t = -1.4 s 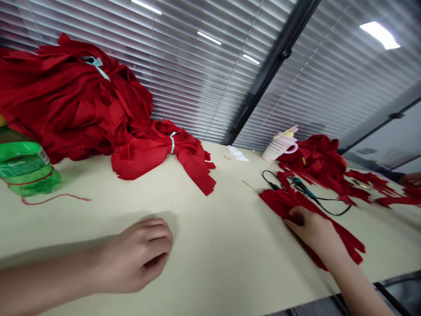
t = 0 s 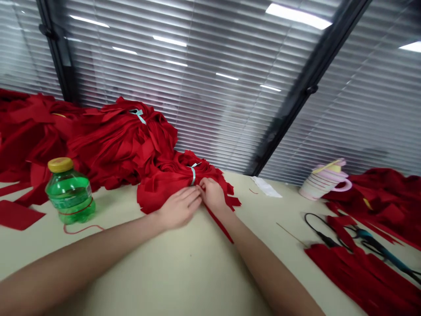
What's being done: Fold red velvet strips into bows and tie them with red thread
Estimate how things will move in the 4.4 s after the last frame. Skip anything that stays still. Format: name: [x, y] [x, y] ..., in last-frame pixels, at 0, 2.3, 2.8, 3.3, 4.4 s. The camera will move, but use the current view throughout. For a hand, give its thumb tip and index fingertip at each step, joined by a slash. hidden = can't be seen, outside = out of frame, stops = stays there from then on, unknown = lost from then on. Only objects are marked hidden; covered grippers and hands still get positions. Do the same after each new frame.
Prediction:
red velvet strip: [217, 219] outside outside [192, 315] [192, 315]
long red thread: [84, 228] [84, 228] [84, 228] [76, 235] [111, 234]
left hand: [193, 209]/[201, 203] outside [113, 270]/[88, 284] [88, 262]/[109, 255] [62, 239]/[88, 214]
right hand: [198, 187]/[200, 183] outside unknown

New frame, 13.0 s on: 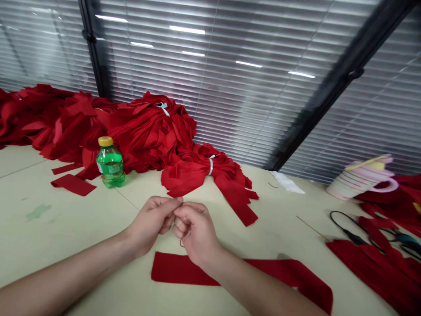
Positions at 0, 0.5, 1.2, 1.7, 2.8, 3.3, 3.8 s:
red velvet strip: [253, 269] [253, 269] [253, 269] [253, 269] [225, 273] [218, 272] [243, 286]
long red thread: [132, 203] [127, 200] [120, 197] [154, 211] [138, 207] stops
short piece of red thread: hidden [220, 212] [193, 212] [203, 207] [184, 216] stops
left hand: [185, 197]/[165, 218] [160, 170]/[145, 187] [181, 196]/[186, 197] [170, 201]/[164, 210] unknown
right hand: [179, 210]/[192, 223] [224, 182]/[240, 196] [190, 185]/[173, 190] [198, 195]/[199, 209] [342, 284]/[339, 273] [329, 291]/[320, 300] [283, 276]/[266, 241]

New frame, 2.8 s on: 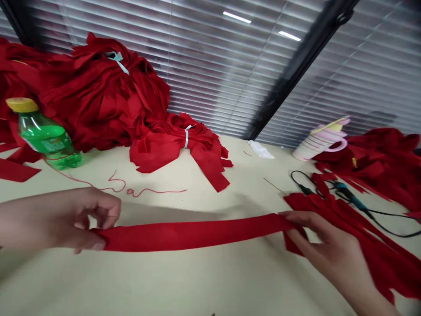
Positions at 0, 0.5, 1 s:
red velvet strip: [194, 234] [182, 236] [174, 262]
right hand: [287, 226]/[287, 219] [276, 235]/[268, 242] [237, 233]/[225, 204]

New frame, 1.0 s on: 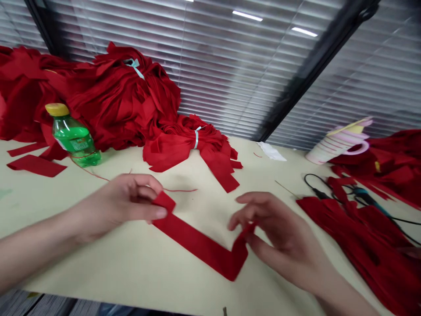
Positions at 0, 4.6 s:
red velvet strip: [201, 246] [183, 195]
left hand: [166, 211]/[162, 199] [187, 228]/[198, 232]
right hand: [250, 230]/[238, 202] [214, 218]/[211, 222]

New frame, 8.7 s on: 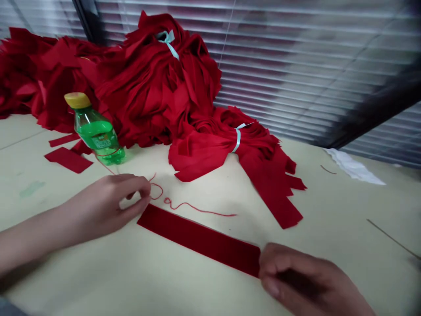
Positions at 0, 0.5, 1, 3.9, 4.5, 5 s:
red velvet strip: [201, 240] [171, 227] [171, 227] [187, 256] [173, 247] [170, 245]
left hand: [145, 197]/[148, 199] [159, 238]/[168, 250] [139, 197]/[128, 209] [139, 200]/[131, 210] [140, 210]/[129, 223] [138, 206]/[129, 218]
right hand: [254, 273]/[266, 288] [160, 243]/[177, 263] [172, 228]/[177, 228] [251, 275]/[251, 276] [210, 269]/[199, 243] [215, 268]/[196, 266]

